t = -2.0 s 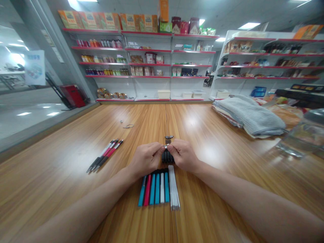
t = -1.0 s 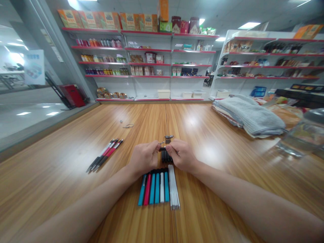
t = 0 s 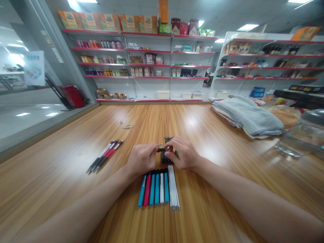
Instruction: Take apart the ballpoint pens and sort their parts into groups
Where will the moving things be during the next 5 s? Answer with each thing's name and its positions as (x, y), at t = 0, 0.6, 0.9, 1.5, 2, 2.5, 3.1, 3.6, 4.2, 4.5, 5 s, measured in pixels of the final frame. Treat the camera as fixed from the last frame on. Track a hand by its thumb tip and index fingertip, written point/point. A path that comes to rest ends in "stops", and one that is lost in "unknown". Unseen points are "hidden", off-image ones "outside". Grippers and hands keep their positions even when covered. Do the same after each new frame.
black pen grip: (161, 150) (162, 149) (161, 149) (156, 143) (156, 142) (155, 140) (155, 140) (155, 140) (154, 140) (154, 140) (156, 142)
silver pen tip: hidden hidden hidden (177, 129) (171, 129) (165, 134) (164, 135) (165, 135) (171, 135) (171, 135) hidden
left hand: (157, 150)/(155, 155) (157, 150)/(155, 155) (157, 150)/(154, 155) (152, 143)/(151, 147) (152, 141)/(152, 146) (151, 140)/(152, 144) (151, 140)/(151, 145) (151, 140)/(152, 144) (150, 140)/(150, 146) (150, 140)/(150, 146) (152, 142)/(152, 146)
right hand: (167, 153)/(168, 151) (169, 150)/(171, 153) (169, 149)/(169, 151) (179, 130)/(178, 132) (170, 130)/(170, 130) (165, 134)/(166, 134) (163, 135)/(165, 135) (164, 135)/(165, 135) (171, 129)/(173, 134) (171, 131)/(173, 135) (173, 129)/(174, 133)

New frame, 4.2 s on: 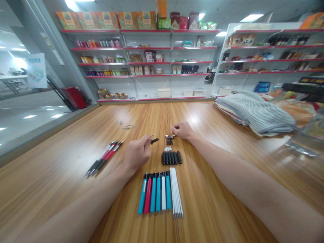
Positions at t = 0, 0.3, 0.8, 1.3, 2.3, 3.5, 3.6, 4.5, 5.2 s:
black pen grip: (154, 140) (155, 140) (157, 143) (151, 143) hidden (182, 157) stops
white ink refill: hidden hidden hidden hidden (157, 142) (159, 148) (159, 149) hidden hidden
left hand: (151, 141)/(150, 146) (151, 141)/(150, 146) (153, 142)/(153, 146) (147, 142)/(149, 148) (154, 146)/(155, 149) (158, 151)/(156, 156) (158, 152)/(156, 156) (159, 154)/(157, 158) (161, 154)/(164, 153)
right hand: (173, 128)/(175, 133) (173, 130)/(174, 134) (175, 128)/(175, 132) (195, 134)/(190, 135) unknown

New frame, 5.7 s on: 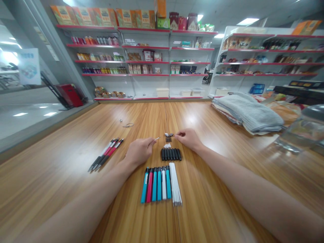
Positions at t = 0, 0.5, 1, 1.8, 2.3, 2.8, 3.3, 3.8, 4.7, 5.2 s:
left hand: (155, 142)/(155, 144) (156, 142)/(154, 145) (155, 143)/(155, 145) (156, 142)/(155, 146) (156, 142)/(156, 145) (155, 141)/(155, 145) (157, 145)/(162, 140) (158, 146)/(165, 140) (160, 145)/(165, 140) (161, 145)/(165, 140)

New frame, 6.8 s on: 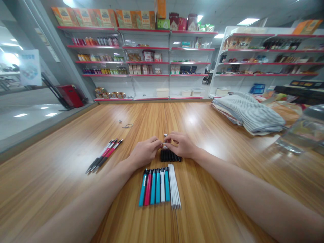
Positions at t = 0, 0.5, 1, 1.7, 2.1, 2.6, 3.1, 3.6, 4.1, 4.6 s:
white ink refill: (163, 144) (164, 140) (162, 137) (161, 135) (163, 134) (171, 131) (182, 139) (196, 148) (187, 185) (186, 188)
left hand: (161, 146)/(161, 148) (156, 144)/(157, 146) (154, 140)/(154, 142) (150, 136)/(149, 135) (152, 137)/(151, 136) (155, 142)/(158, 140) (151, 143)/(156, 143) (139, 147)/(145, 145) (135, 147)/(141, 143) (138, 149)/(144, 146)
right hand: (168, 144)/(166, 142) (171, 138)/(171, 141) (173, 137)/(173, 139) (174, 137)/(175, 140) (174, 135)/(175, 137) (180, 129)/(181, 132) (189, 134)/(190, 137) (202, 138)/(201, 140) (190, 196)/(194, 197) (194, 180)/(189, 186)

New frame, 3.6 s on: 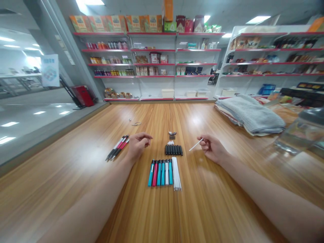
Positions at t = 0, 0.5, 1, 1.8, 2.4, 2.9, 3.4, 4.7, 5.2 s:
red pen barrel: hidden hidden hidden hidden hidden hidden (160, 148) (193, 132) (188, 137)
white ink refill: (196, 144) (187, 172) (186, 176) (181, 174) stops
small white clicker piece: hidden hidden hidden hidden hidden hidden hidden (157, 143) (159, 136)
left hand: (148, 141)/(152, 139) (145, 141)/(149, 138) (147, 142)/(152, 141) (147, 143)/(152, 142) (147, 143)/(152, 141) (146, 142)/(151, 141) (146, 134)/(144, 132) (157, 142)/(155, 133) (159, 135)/(161, 137)
right hand: (202, 136)/(202, 137) (189, 181)/(193, 182) (193, 170)/(189, 174) (186, 170)/(182, 172) (184, 170)/(184, 169) (183, 172)/(185, 171) unknown

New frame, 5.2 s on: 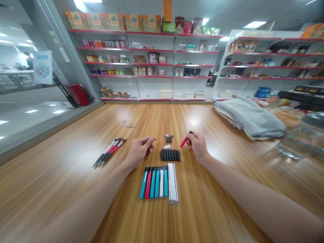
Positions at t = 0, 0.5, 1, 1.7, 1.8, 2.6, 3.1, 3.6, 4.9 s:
red pen barrel: (185, 140) (184, 137) (182, 138) (183, 137) (183, 138) (177, 139) (177, 139) (170, 141) (137, 181)
small white clicker piece: (154, 140) (160, 138) (163, 146) (161, 145) (161, 146) (164, 146) (164, 146) hidden (163, 147)
left hand: (154, 139)/(156, 140) (159, 140)/(163, 139) (162, 143)/(159, 144) (159, 145)/(161, 146) (159, 145)/(161, 146) (162, 146)/(164, 145) (163, 146)/(165, 145) (170, 145)/(171, 143) (145, 169)/(144, 167)
right hand: (187, 134)/(189, 139) (187, 133)/(189, 138) (185, 134)/(186, 139) (185, 133)/(186, 139) (185, 134)/(186, 139) (180, 135)/(180, 139) (179, 136)/(179, 140) (173, 142)/(173, 143) (180, 135)/(177, 136)

